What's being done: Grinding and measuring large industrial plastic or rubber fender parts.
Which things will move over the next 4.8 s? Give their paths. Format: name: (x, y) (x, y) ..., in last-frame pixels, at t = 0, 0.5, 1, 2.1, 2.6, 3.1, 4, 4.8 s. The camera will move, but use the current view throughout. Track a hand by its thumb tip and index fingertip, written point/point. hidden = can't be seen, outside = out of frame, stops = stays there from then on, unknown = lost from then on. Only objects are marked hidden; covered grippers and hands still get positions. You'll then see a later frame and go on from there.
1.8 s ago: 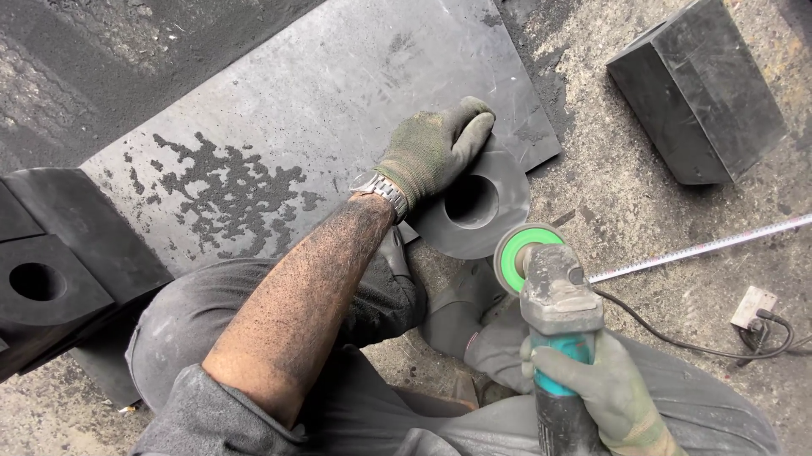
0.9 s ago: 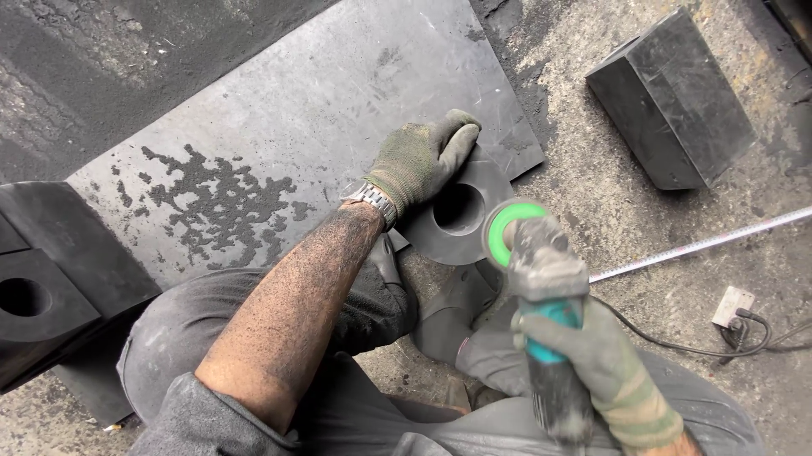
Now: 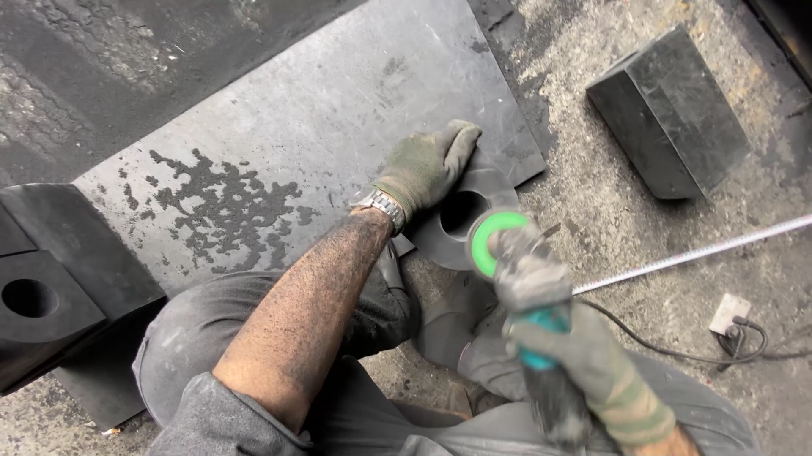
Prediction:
angle grinder with green disc: (537, 308) (548, 313) (551, 347) (542, 330) (550, 308) (557, 306) (545, 324) (613, 356)
black rubber fender block with hole: (459, 217) (459, 217) (461, 221) (454, 227) (456, 227) (459, 228) (456, 229) (477, 224)
left hand: (473, 136)/(474, 133) (472, 137)/(471, 131) (453, 204)/(481, 135) (475, 190)/(506, 171) (501, 140)/(490, 164) (498, 133)/(486, 161) (494, 132)/(483, 162) (466, 213)/(424, 201)
right hand: (520, 337)/(513, 328) (532, 341)/(523, 326) (536, 384)/(530, 367) (521, 365)/(521, 341) (528, 337)/(529, 313) (539, 334)/(530, 317) (528, 360)/(522, 334) (613, 368)/(580, 348)

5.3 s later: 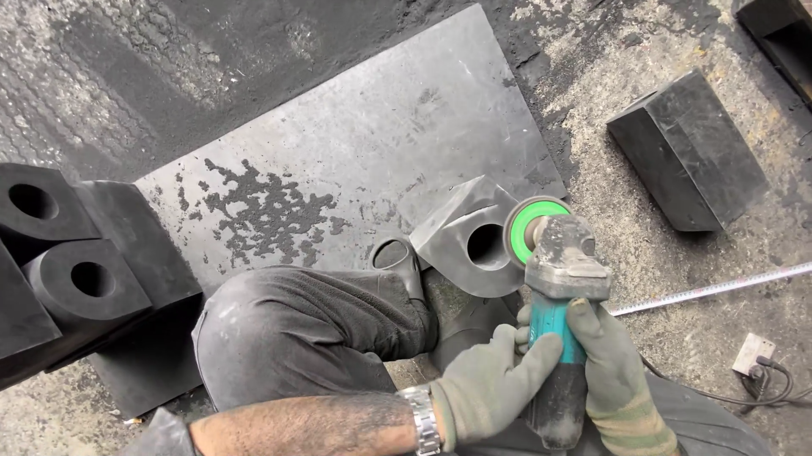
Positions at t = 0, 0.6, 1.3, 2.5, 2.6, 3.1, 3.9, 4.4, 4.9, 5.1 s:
angle grinder with green disc: (562, 307) (535, 291) (523, 303) (513, 297) (518, 286) (530, 279) (533, 282) (526, 269) (525, 278) (515, 288)
left hand: (554, 345)/(517, 347) (540, 348)/(524, 346) (535, 359)/(518, 350) (531, 346)/(518, 349) (532, 336)/(521, 337) (539, 328)/(526, 335) (538, 332)/(530, 336) (530, 321)/(524, 322) (528, 331)/(519, 326) (522, 336)/(514, 328)
right hand: (581, 300)/(539, 304) (540, 295)/(521, 298) (522, 307)/(515, 298) (512, 298)/(504, 297) (520, 288)/(507, 292) (526, 277)/(510, 279) (529, 279)/(512, 282) (521, 265)/(506, 273) (519, 275)/(505, 281) (510, 278)/(497, 282)

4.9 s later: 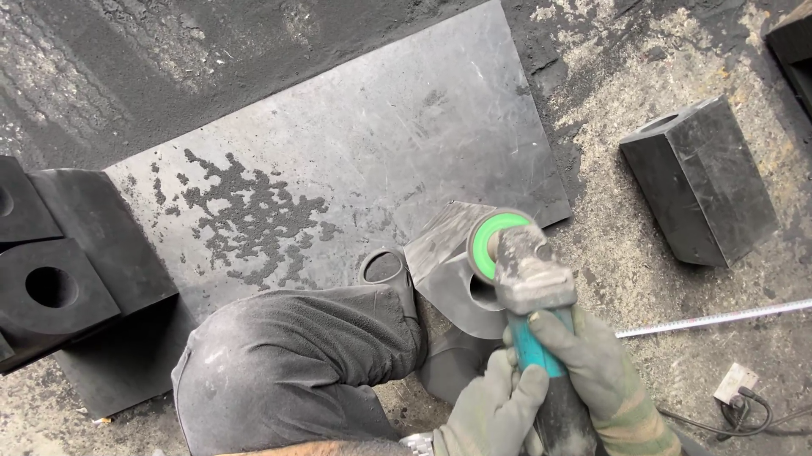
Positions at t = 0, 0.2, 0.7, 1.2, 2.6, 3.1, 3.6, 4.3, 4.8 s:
angle grinder with green disc: (538, 314) (526, 323) (538, 299) (546, 301) (533, 323) (517, 343) (535, 333) (527, 345) (540, 342)
left hand: (538, 373)/(525, 360) (530, 375)/(519, 360) (533, 346)/(520, 341) (536, 352)/(518, 343) (533, 383)/(507, 337) (533, 416)/(506, 365) (549, 403)/(515, 367) (549, 421)/(520, 383) (553, 416)/(526, 357)
right hand: (536, 316)/(516, 314) (525, 318)/(508, 314) (540, 293)/(521, 294) (554, 297)/(531, 292) (537, 332)/(528, 322) (521, 358)/(519, 332) (540, 346)/(537, 332) (532, 359)/(524, 334) (544, 356)/(543, 348)

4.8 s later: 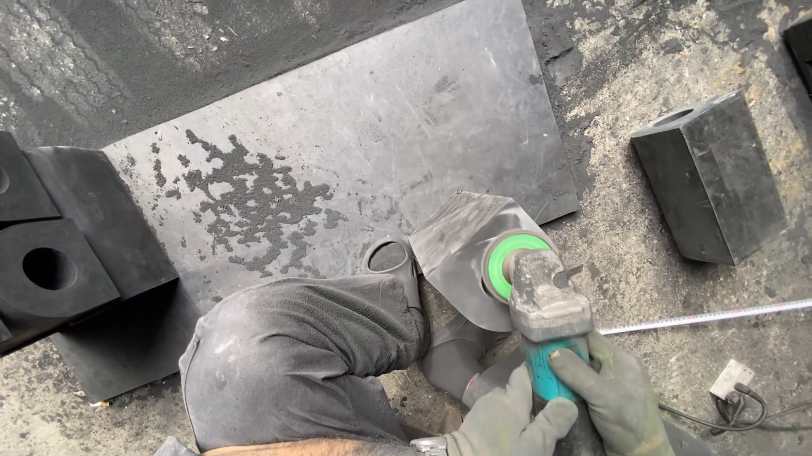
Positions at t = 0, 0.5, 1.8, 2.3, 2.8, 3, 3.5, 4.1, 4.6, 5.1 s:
angle grinder with green disc: (552, 333) (541, 333) (530, 329) (542, 309) (539, 308) (514, 341) (509, 337) (524, 318) (519, 317) (505, 340)
left hand: (566, 408)/(536, 347) (557, 412)/(530, 356) (552, 402)/(526, 353) (557, 378)/(527, 338) (551, 382)/(525, 350) (536, 414)/(514, 356) (532, 412)/(513, 353) (536, 397)/(515, 344) (535, 395)/(515, 349) (531, 414)/(510, 358)
right hand: (556, 346)/(554, 338) (547, 353)/(539, 334) (536, 341)/(530, 322) (546, 320)/(539, 310) (545, 325)/(536, 317) (525, 360)/(516, 332) (519, 350)/(513, 328) (522, 339)/(523, 323) (522, 340)/(516, 319) (512, 352)/(507, 318)

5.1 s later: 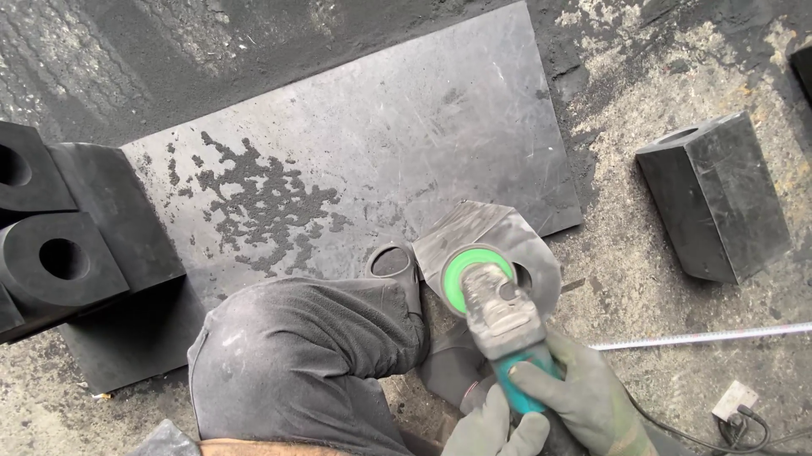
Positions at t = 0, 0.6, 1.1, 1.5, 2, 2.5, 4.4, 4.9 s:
angle grinder with green disc: (513, 347) (529, 329) (602, 337) (730, 427) (692, 403) (694, 407) hidden hidden
black rubber fender block with hole: (486, 261) (486, 261) (486, 261) (486, 261) (486, 261) (483, 241) (519, 153) (395, 158)
left hand: (538, 422)/(517, 366) (543, 406)/(520, 356) (573, 415)/(553, 378) (521, 266)/(486, 195) (519, 241)/(514, 178) (503, 195)/(491, 162) (589, 77)/(572, 43) (329, 82)/(342, 67)
right hand: (519, 359)/(514, 326) (535, 346)/(527, 323) (627, 353)/(592, 327) (770, 415)/(706, 363) (732, 406)/(669, 369) (726, 405)/(677, 364) unknown

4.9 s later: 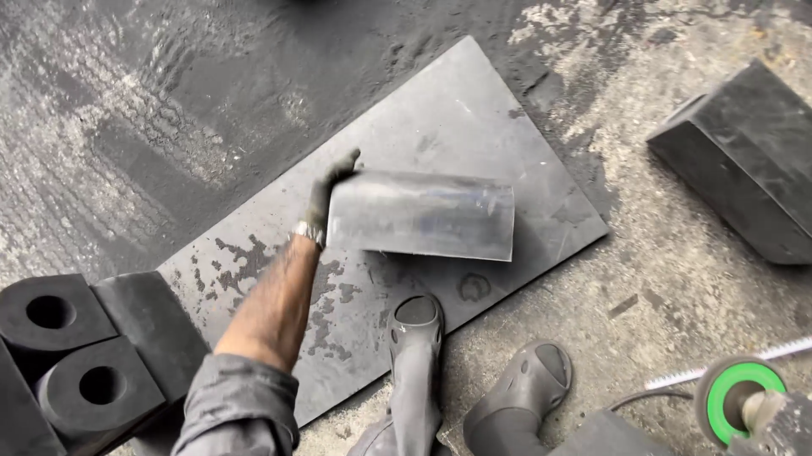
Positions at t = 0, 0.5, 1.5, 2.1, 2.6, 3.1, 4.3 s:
angle grinder with green disc: hidden (535, 381) (416, 361) (482, 358) (457, 351) (523, 342) (585, 335)
black rubber fender block with hole: (422, 217) (483, 232) (477, 233) (477, 232) (479, 230) (479, 231) (469, 234)
left hand: (345, 166)/(358, 149) (394, 212)/(395, 190) (400, 243)/(393, 204) (398, 243)/(391, 202) (401, 238)/(394, 200) (399, 238)/(392, 199) (391, 235)/(389, 199)

